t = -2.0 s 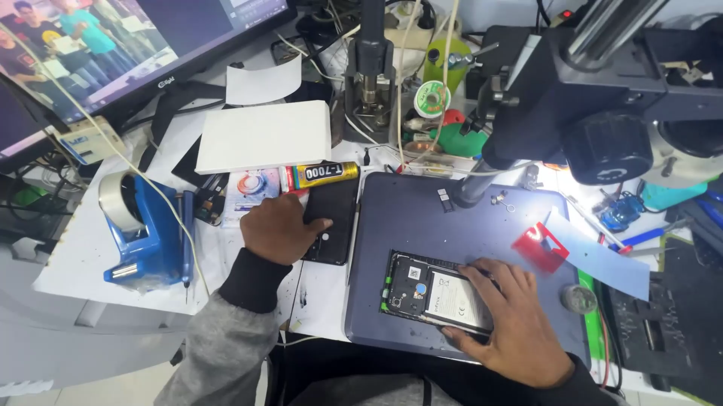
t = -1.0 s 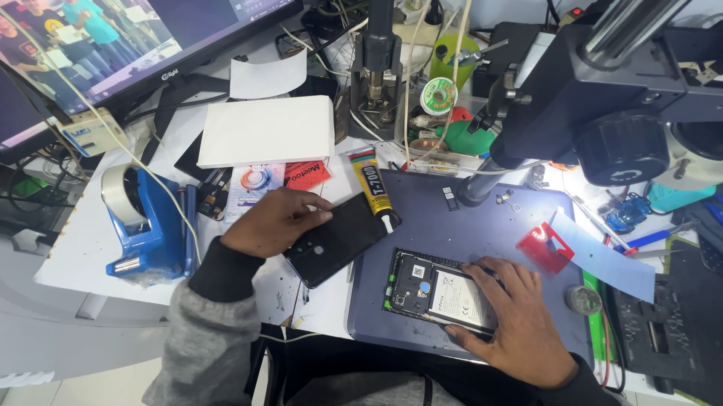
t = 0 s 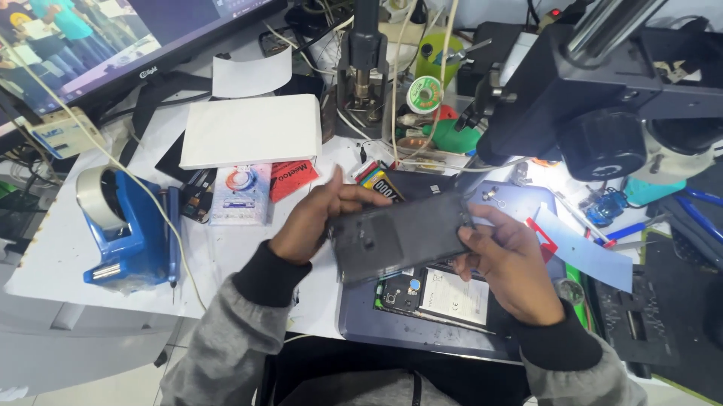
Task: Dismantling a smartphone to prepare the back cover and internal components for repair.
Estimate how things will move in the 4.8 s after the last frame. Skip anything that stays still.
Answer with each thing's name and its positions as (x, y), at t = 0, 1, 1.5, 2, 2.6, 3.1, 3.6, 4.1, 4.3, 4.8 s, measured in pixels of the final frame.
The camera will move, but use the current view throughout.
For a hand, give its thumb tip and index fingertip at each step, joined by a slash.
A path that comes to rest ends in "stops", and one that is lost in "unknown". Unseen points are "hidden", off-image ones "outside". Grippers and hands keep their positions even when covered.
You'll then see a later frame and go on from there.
black phone back cover: (401, 237) (414, 270) (435, 290) (429, 271) (427, 274) (429, 274) stops
left hand: (333, 161)/(385, 198) (354, 199)/(443, 211) (386, 223)/(439, 216) (364, 222)/(434, 208) (368, 239)/(426, 212) (384, 253)/(430, 230) (384, 246)/(433, 216) (382, 242)/(432, 215) (376, 238)/(432, 218) (369, 237)/(430, 215)
right hand: (465, 235)/(455, 210) (436, 248)/(436, 237) (429, 246)/(429, 240) (462, 233)/(463, 235) (447, 239)/(442, 236) (445, 243)/(455, 246) (443, 244)/(433, 232) (442, 236)/(430, 227) stops

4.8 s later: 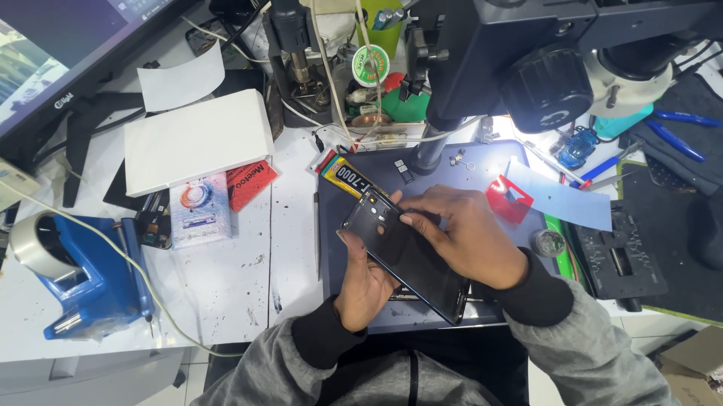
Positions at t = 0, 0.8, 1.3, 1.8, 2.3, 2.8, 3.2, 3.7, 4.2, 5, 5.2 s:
black phone back cover: (406, 255) (384, 238) (352, 229) (376, 250) (370, 244) (351, 234) (364, 236) (384, 251) stops
left hand: (332, 231)/(395, 193) (311, 214)/(377, 175) (278, 197)/(360, 167) (317, 197)/(397, 187) (308, 197)/(388, 185) (284, 196)/(365, 173) (295, 198)/(376, 175) (319, 209)/(389, 185) (321, 211)/(390, 185) (328, 209)/(390, 185) (330, 212)/(392, 187)
right hand: (409, 212)/(396, 204) (438, 252)/(432, 240) (431, 270)/(418, 273) (435, 299)/(438, 303) (432, 288)/(439, 289) (425, 279)/(407, 266) (426, 265)/(427, 266) (415, 227)/(413, 226) (408, 220)/(409, 216) (414, 221)/(403, 212) (414, 221)/(407, 213)

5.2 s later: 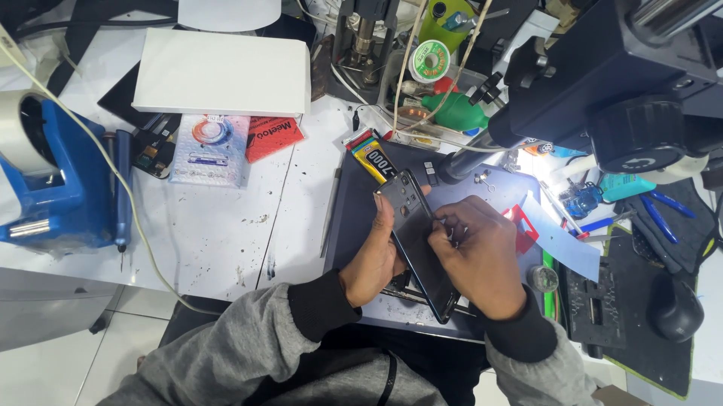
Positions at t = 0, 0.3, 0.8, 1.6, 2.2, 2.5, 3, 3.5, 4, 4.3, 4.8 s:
black phone back cover: (419, 246) (412, 242) (329, 243) (291, 253) (288, 244) (284, 238) stops
opened smartphone with exposed battery: (404, 286) (404, 286) (404, 286) (455, 282) (445, 279) (446, 279) (491, 245) (501, 248) stops
black tape roll: hidden hidden hidden (236, 184) (225, 180) (192, 164) (178, 177) (55, 88) (456, 252) (433, 222) (441, 225)
left hand: (375, 191)/(430, 186) (387, 183)/(417, 186) (324, 181)/(336, 198) (269, 225)/(237, 243) (258, 209)/(253, 216) (174, 178)/(195, 195) (179, 176)/(189, 217) (85, 139)/(112, 140) (472, 249)/(473, 226) (452, 225)/(442, 197) (465, 231)/(461, 216)
right hand: (442, 225)/(436, 215) (437, 219)/(444, 206) (472, 223)/(476, 212) (428, 313)/(439, 246) (430, 311)/(441, 243) (433, 312)/(443, 246) (482, 279)/(494, 220) (510, 260)/(522, 223) (483, 262)/(480, 254) (482, 236)/(482, 236) (486, 234)/(490, 218)

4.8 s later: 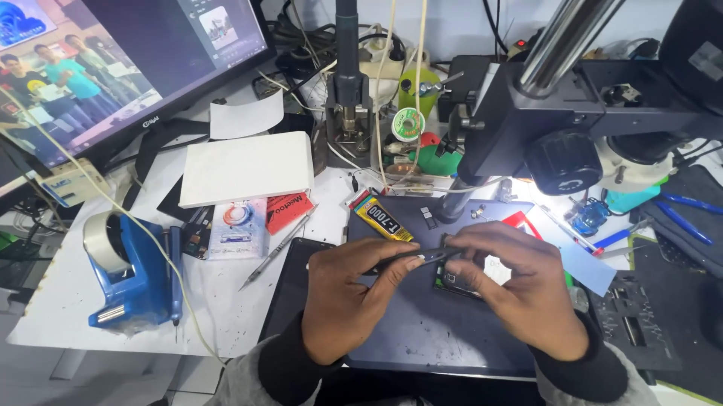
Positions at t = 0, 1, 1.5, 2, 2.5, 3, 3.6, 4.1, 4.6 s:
black tape roll: (413, 258) (408, 264) (418, 253) (410, 243) (414, 267) (410, 288) (351, 353) (348, 355) (374, 340)
silver precision knife: (278, 248) (278, 248) (278, 248) (278, 248) (278, 248) (278, 248) (278, 248) (289, 228) (494, 310)
pastel screen protector packet: (237, 229) (237, 229) (237, 229) (237, 229) (237, 229) (237, 229) (237, 229) (229, 223) (268, 226)
left hand: (416, 260)/(415, 248) (406, 276)/(404, 264) (401, 269)/(397, 255) (400, 257)/(396, 246) (419, 272)/(419, 256) (407, 291)/(406, 283) (365, 320)/(364, 323) (363, 305)/(364, 306) (384, 315)/(388, 307)
right hand: (451, 261)/(451, 246) (441, 267)/(437, 252) (460, 252)/(452, 248) (444, 251)/(446, 234) (434, 269)/(432, 256) (415, 286)/(413, 285) (334, 254)/(329, 243) (331, 217)/(320, 220) (450, 299)/(443, 295)

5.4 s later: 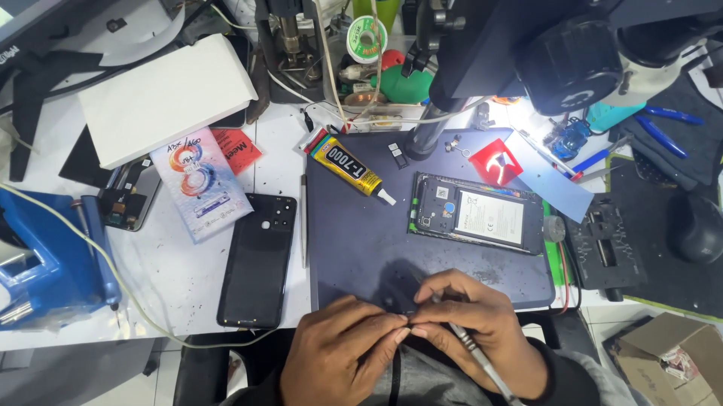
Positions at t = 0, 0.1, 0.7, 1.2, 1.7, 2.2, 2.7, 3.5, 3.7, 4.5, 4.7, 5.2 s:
black tape roll: (395, 333) (395, 333) (360, 334) (362, 338) (363, 339) (365, 339) stops
silver precision knife: (470, 346) (466, 342) (403, 311) (475, 307) (444, 323) (461, 320) (463, 320) (457, 319) stops
left hand: (403, 325)/(401, 318) (396, 318)/(393, 312) (369, 289)/(368, 283) (370, 278)/(363, 296) (369, 278)/(362, 302) (364, 294)/(372, 285) (365, 295)/(374, 281) (368, 293)/(374, 279) (368, 295)/(375, 279) (378, 296)/(372, 283) stops
right hand: (411, 326)/(405, 315) (406, 319)/(399, 308) (383, 274)/(378, 269) (421, 284)/(414, 278) (397, 301)/(398, 295) (405, 301)/(408, 286) (400, 299)/(402, 288) stops

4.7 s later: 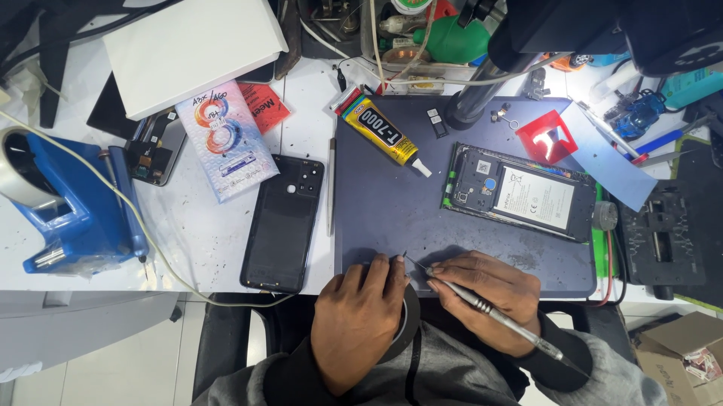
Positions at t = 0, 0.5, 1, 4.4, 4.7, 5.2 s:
black tape roll: (390, 321) (390, 322) (390, 323) (169, 184) stops
silver precision knife: (495, 314) (491, 315) (490, 317) (441, 261) (443, 291) (461, 311)
left hand: (406, 278)/(399, 260) (407, 277)/(400, 259) (407, 279)/(399, 259) (335, 220)/(336, 226) (354, 278)/(334, 250) (393, 290)/(380, 249)
right hand: (428, 279)/(432, 273) (426, 281)/(431, 274) (428, 282)/(432, 277) (414, 254)/(408, 241) (385, 270)/(385, 260) (414, 282)/(415, 274)

